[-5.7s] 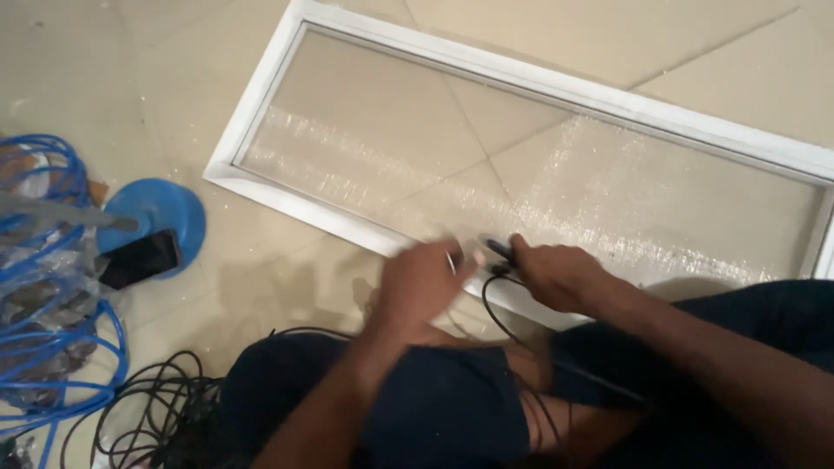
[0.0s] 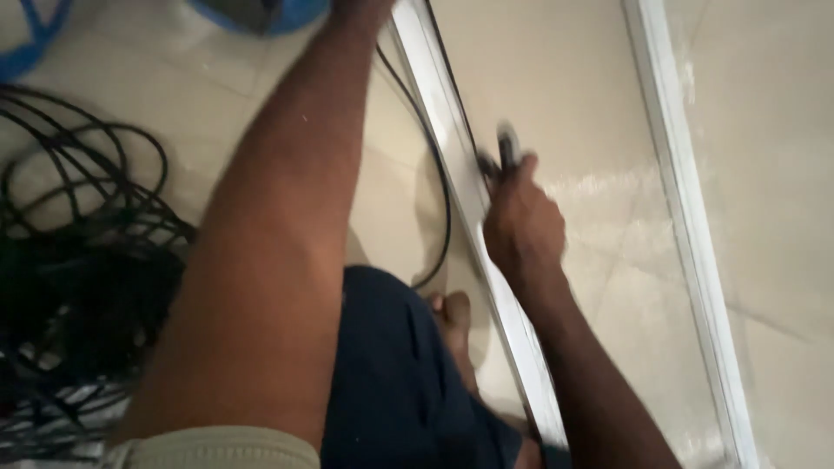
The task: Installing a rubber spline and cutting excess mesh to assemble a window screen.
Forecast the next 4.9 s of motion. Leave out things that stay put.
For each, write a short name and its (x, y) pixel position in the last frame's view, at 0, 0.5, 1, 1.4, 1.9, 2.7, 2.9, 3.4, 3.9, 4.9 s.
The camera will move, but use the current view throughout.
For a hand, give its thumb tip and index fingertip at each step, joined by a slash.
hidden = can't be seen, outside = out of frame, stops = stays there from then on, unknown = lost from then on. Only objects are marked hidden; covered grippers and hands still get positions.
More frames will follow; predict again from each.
white window screen frame with mesh: (586, 234) (586, 234) (586, 234) (572, 316) (616, 366) (612, 349) stops
two-wheeled spline roller: (504, 173) (489, 178) (446, 147) (474, 229) (529, 341) (524, 327) (503, 293) (481, 288) (485, 281) (465, 262)
black rubber spline cord: hidden hidden hidden (433, 231) (422, 295) (434, 304) (437, 308) (421, 302) (417, 299) (409, 301)
right hand: (504, 179)/(530, 163) (482, 182)/(512, 166) (452, 159)/(482, 137) (475, 235)/(512, 203) (524, 342)/(554, 324) (505, 322)/(524, 317) (499, 301)/(514, 299) (467, 288)/(487, 285) (472, 291)/(502, 269) (455, 271)/(490, 249)

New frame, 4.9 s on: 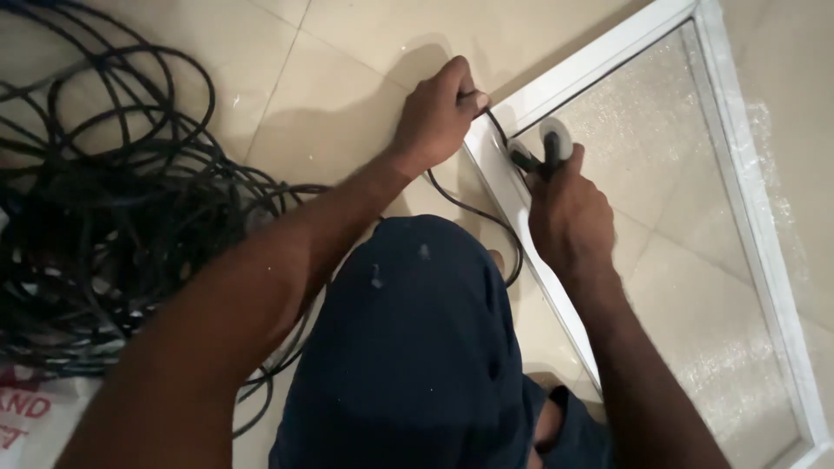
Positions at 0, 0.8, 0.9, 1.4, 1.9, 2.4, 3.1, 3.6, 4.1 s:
white window screen frame with mesh: (684, 274) (776, 212) (798, 250) outside outside outside stops
two-wheeled spline roller: (547, 167) (705, 398) (719, 394) (744, 412) outside outside outside outside hidden
black rubber spline cord: (476, 212) (527, 166) (543, 168) (550, 220) (553, 329) (742, 369) (647, 332) (618, 268) (680, 318)
left hand: (488, 94)/(464, 93) (502, 85)/(490, 70) (506, 95)/(491, 84) (509, 152)/(506, 142) (581, 267)/(579, 250) (649, 368)/(655, 346) (604, 338)/(588, 330) (553, 314)/(546, 305) (617, 357)/(597, 347)
right hand: (532, 179)/(576, 154) (720, 377)/(685, 360) (727, 378)/(694, 364) (735, 382)/(720, 374) outside/(824, 433) outside outside outside outside

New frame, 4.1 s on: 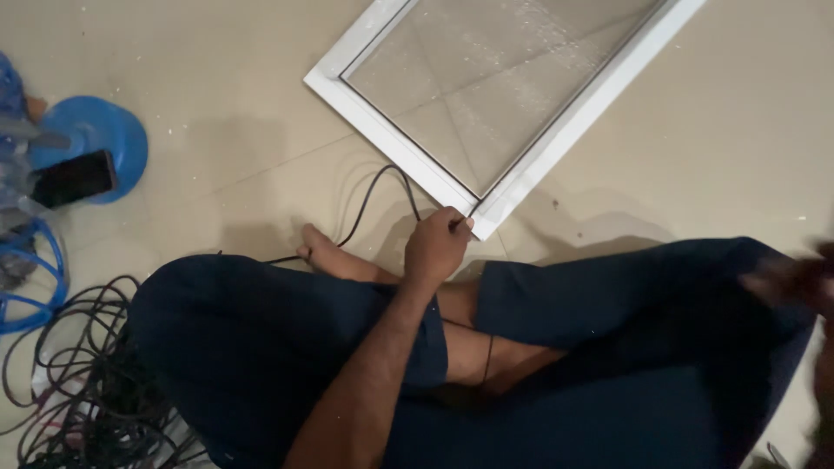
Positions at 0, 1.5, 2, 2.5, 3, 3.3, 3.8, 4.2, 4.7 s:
white window screen frame with mesh: (515, 46) (515, 46) (515, 46) (515, 46) (538, 7) outside outside outside outside
black rubber spline cord: (388, 168) (401, 175) (394, 172) (361, 149) (211, 148) stops
black and orange utility knife: hidden (485, 206) (491, 211) (499, 210) (656, 114) (620, 91) (625, 94) (635, 120) outside
left hand: (472, 220)/(464, 226) (463, 211)/(460, 218) (466, 207)/(461, 216) (432, 199)/(427, 205) (427, 180)/(403, 171) (440, 189)/(426, 189) (444, 199)/(434, 196) (437, 200)/(425, 192) (510, 205)/(504, 168)
right hand: (745, 265)/(730, 258) (514, 233)/(502, 198) (517, 234)/(505, 196) (528, 227)/(516, 193) (621, 118)/(628, 124) (585, 111)/(605, 107) (587, 121)/(604, 115) (603, 135)/(606, 138) outside/(827, 114)

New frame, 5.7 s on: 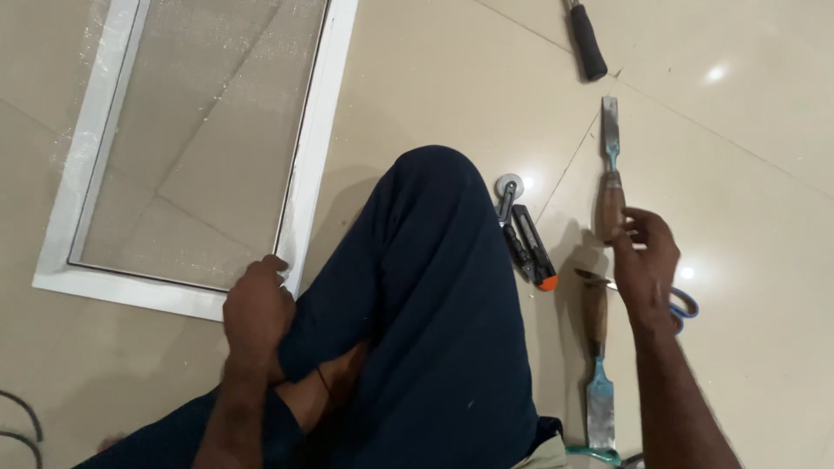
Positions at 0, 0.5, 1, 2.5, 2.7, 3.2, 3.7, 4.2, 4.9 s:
white window screen frame with mesh: (202, 98) (160, 139) (27, 271) stops
blue-handled scissors: (667, 300) (628, 278) hidden (209, 325) (212, 322) (203, 321) (184, 326) (189, 316) (197, 314)
left hand: (277, 290)/(281, 268) (296, 280)/(285, 269) (294, 298)/(233, 285) (264, 260)/(267, 261) (267, 259)/(271, 263) (257, 255)/(260, 261) (257, 263)/(241, 262) (264, 247)/(250, 242) (270, 242)/(263, 241)
right hand: (617, 236)/(625, 215) (626, 294)/(632, 259) (537, 220)/(511, 168) (285, 284)/(254, 260) (288, 283)/(258, 257) (281, 284)/(252, 257) (263, 301)/(230, 264) (243, 300)/(223, 264) (244, 302)/(224, 270)

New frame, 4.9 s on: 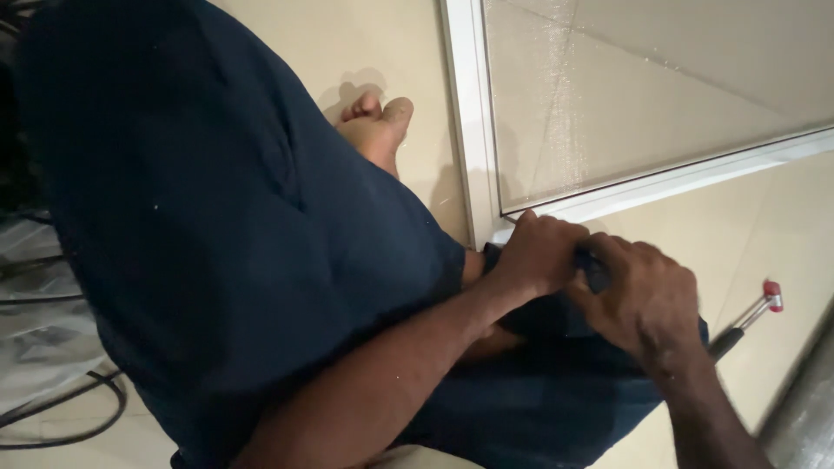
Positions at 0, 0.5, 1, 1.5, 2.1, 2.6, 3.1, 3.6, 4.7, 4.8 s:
blue-handled scissors: (580, 258) (571, 250) (567, 246) (588, 265) (585, 264) (578, 256) (578, 232) (583, 247) stops
left hand: (581, 264)/(577, 253) (579, 267)/(580, 247) (585, 266)/(582, 246) (579, 283)/(596, 253) (591, 280)/(585, 260) (581, 269)/(578, 253) (593, 235)/(572, 232) (585, 255)/(578, 240) stops
right hand: (566, 280)/(590, 253) (565, 276)/(582, 239) (583, 286)/(615, 235) (606, 292)/(611, 266) (600, 272)/(611, 273) (590, 264)/(602, 267) (580, 229)/(601, 230) (607, 263)/(611, 255) (588, 249)/(600, 258) (588, 251)/(602, 255)

